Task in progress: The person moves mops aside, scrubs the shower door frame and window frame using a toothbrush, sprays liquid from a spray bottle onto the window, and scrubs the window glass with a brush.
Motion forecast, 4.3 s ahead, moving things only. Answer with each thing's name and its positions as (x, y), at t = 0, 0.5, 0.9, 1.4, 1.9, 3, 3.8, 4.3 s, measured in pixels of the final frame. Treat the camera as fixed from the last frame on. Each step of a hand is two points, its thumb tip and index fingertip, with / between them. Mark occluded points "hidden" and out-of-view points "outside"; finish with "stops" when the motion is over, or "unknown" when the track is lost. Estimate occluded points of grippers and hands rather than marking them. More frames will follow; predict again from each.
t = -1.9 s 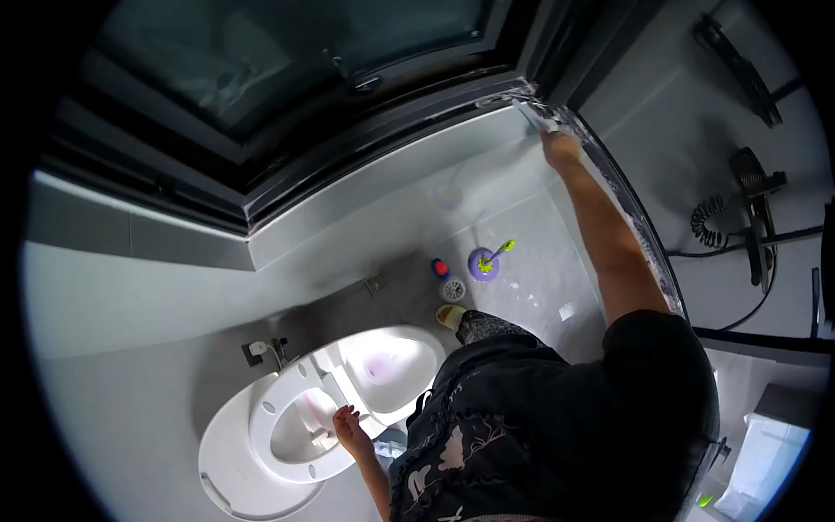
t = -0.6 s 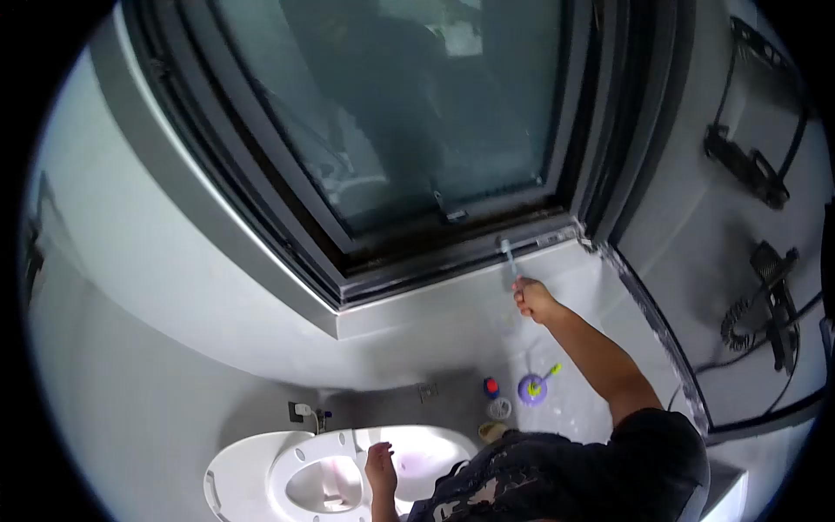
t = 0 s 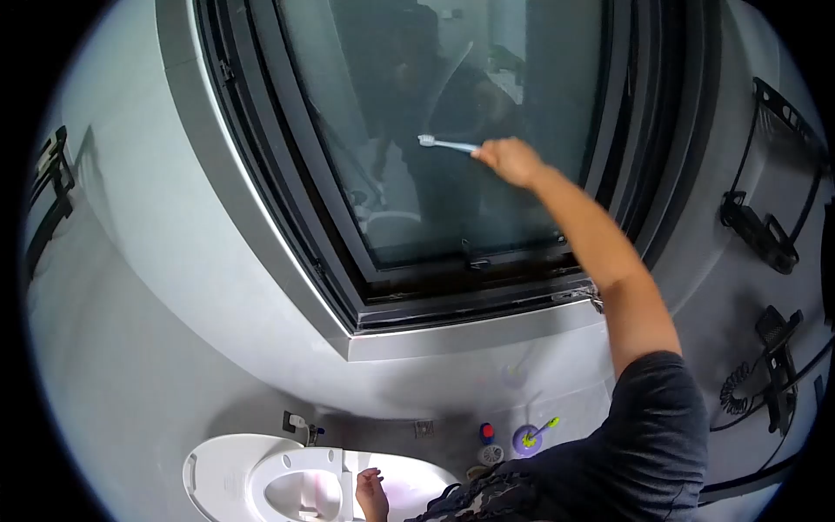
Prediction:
light blue toothbrush: (454, 145) (515, 80) (577, 308) outside outside (559, 513) (368, 462) (335, 470)
red scrub brush: hidden hidden hidden hidden hidden hidden (588, 61) (405, 7)
left hand: (374, 476)/(376, 473) (372, 480)/(374, 477) (437, 492)/(440, 480) outside outside outside/(550, 519) (371, 481)/(371, 473) (348, 486)/(335, 476)
right hand: (478, 149)/(488, 155) (529, 99)/(532, 115) (470, 459)/(470, 454) outside unknown

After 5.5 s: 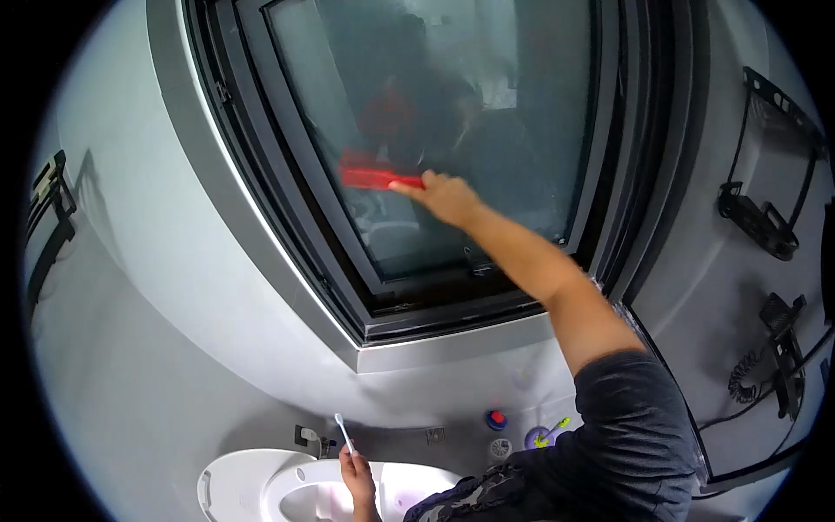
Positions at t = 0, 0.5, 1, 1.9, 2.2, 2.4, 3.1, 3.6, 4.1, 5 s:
light blue toothbrush: (347, 438) (342, 464) (349, 451) (372, 429) (365, 440) (374, 433) (380, 414) (378, 415) (466, 408) (487, 461)
red scrub brush: (385, 179) (413, 230) (472, 66) (477, 108) (549, 54) (494, 194) (505, 209) (583, 117) (483, 374) (543, 492)
left hand: (356, 453)/(355, 445) (350, 476)/(346, 468) (360, 465)/(357, 459) (381, 442)/(381, 435) (376, 454)/(374, 445) (382, 446)/(381, 439) (386, 429)/(389, 424) (388, 426)/(394, 429) (479, 397)/(476, 388) (544, 483)/(539, 484)
right hand: (423, 172)/(438, 160) (445, 225)/(421, 225) (489, 106)/(507, 97) (499, 135)/(517, 126) (532, 114)/(537, 99) (522, 174)/(542, 151) (531, 207)/(536, 213) (573, 147)/(582, 128) (481, 407)/(494, 370) unknown

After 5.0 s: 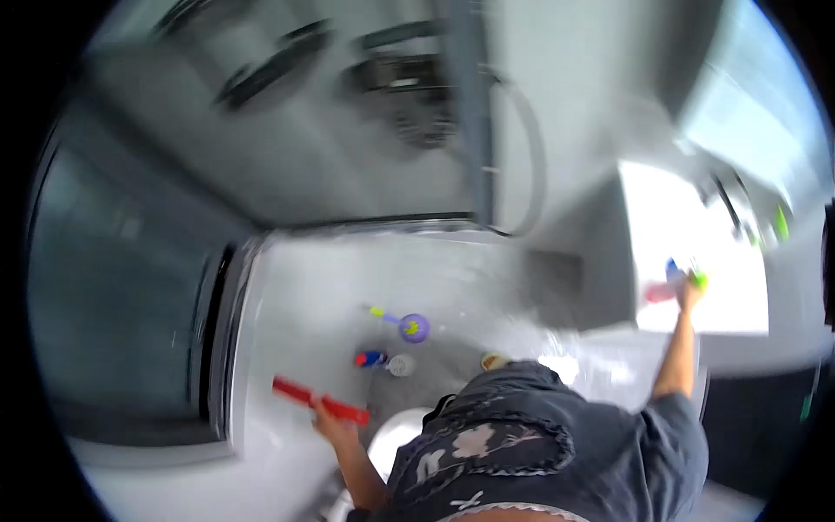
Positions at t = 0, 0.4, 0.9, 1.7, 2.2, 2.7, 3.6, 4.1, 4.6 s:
light blue toothbrush: (276, 424) (295, 428) (330, 521) outside (309, 519) (315, 439) (320, 411) (279, 464) hidden
red scrub brush: (320, 402) (316, 422) (340, 507) (340, 521) (318, 506) (335, 429) (335, 401) (229, 404) (49, 239)
spray bottle with green trigger head: (676, 287) (566, 331) (201, 362) (111, 419) (211, 386) (606, 315) (663, 303) (663, 303) hidden
left hand: (314, 397)/(325, 396) (310, 418)/(314, 416) (333, 508)/(336, 503) outside/(336, 520) (314, 507)/(316, 503) (331, 431)/(335, 426) (340, 404)/(349, 411) (286, 457)/(281, 450) (287, 512)/(289, 509)
right hand: (691, 271)/(692, 266) (577, 305)/(578, 273) (195, 311)/(190, 298) (92, 397)/(83, 376) (187, 360)/(179, 336) (598, 295)/(612, 274) (569, 331)/(585, 311) (264, 415)/(233, 397) (57, 261)/(63, 261)

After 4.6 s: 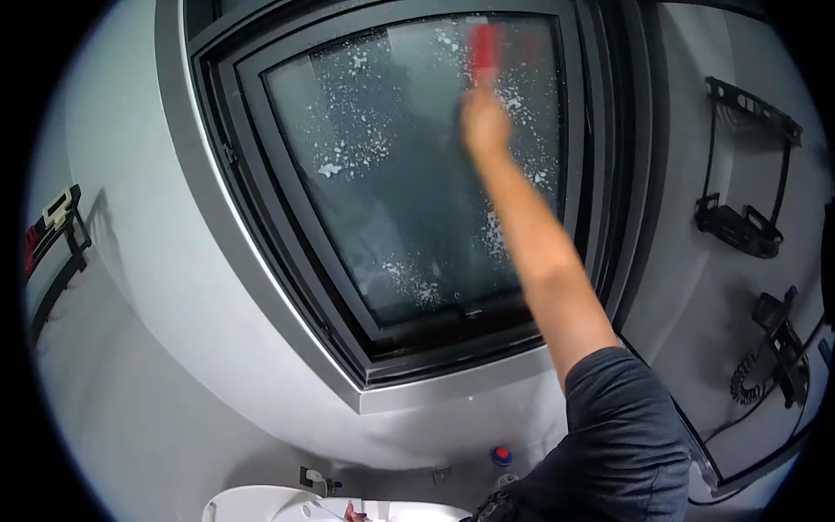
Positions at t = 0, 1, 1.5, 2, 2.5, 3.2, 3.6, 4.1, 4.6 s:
light blue toothbrush: hidden hidden outside (298, 521) outside outside outside outside (330, 512)
red scrub brush: (484, 63) (444, 19) (293, 70) (231, 86) (338, 147) (389, 316) (373, 301) (377, 196) (446, 276)
left hand: (352, 512)/(352, 507) (314, 491)/(313, 488) outside/(307, 520) (310, 516)/(303, 510) outside outside outside (345, 521)/(342, 517) (346, 506)/(340, 501)
right hand: (473, 91)/(470, 100) (423, 59)/(436, 37) (305, 100)/(301, 72) (249, 110)/(241, 85) (342, 168)/(359, 151) (414, 309)/(387, 315) (405, 290)/(383, 291) (427, 223)/(395, 227) (476, 251)/(470, 235)

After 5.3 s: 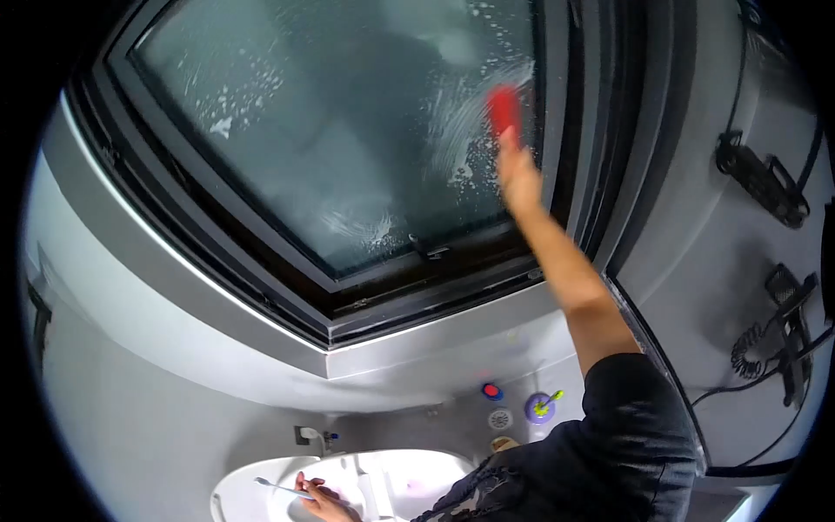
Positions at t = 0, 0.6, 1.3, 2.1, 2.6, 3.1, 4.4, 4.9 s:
light blue toothbrush: (288, 489) (282, 487) (270, 475) (258, 463) (262, 488) (282, 508) outside (305, 520)
red scrub brush: (505, 123) (512, 25) outside outside (188, 28) (221, 164) (362, 276) (371, 272)
left hand: (306, 482)/(299, 475) (305, 480)/(303, 472) (278, 467)/(282, 459) (275, 458)/(273, 447) (273, 479)/(269, 471) (289, 501)/(286, 494) (324, 518)/(321, 512) (314, 512)/(313, 505)
right hand: (505, 159)/(509, 145) (503, 68)/(512, 50) outside outside (216, 59)/(212, 28) (260, 161)/(221, 157) (397, 271)/(363, 276) (409, 269)/(377, 268)

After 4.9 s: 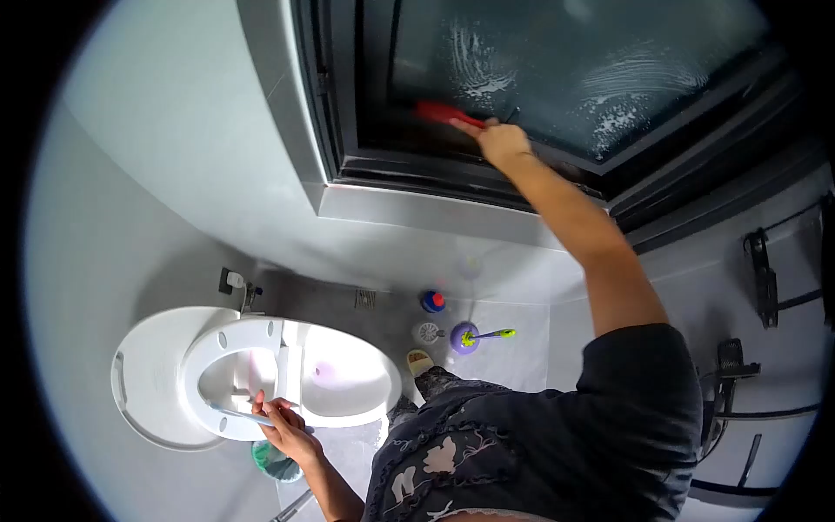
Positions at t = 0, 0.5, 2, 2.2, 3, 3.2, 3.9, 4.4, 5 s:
light blue toothbrush: (248, 416) (262, 384) (286, 336) (279, 344) hidden hidden hidden (250, 333) (252, 361)
red scrub brush: (455, 117) (496, 102) (535, 162) (558, 156) (552, 119) (574, 151) (617, 136) (710, 88) (721, 100)
left hand: (263, 406)/(259, 394) (282, 378)/(280, 367) (308, 330)/(305, 321) (310, 337)/(304, 329) (283, 343)/(282, 332) (284, 355)/(277, 341) (288, 346)/(269, 327) (288, 330)/(280, 314) (291, 360)/(274, 341)
right hand: (499, 138)/(465, 118) (544, 112)/(507, 100) (574, 175)/(545, 163) (583, 163)/(554, 155) (586, 141)/(561, 125) (583, 185)/(582, 159) (594, 132)/(625, 147) (676, 89)/(704, 102) (711, 97)/(729, 111)

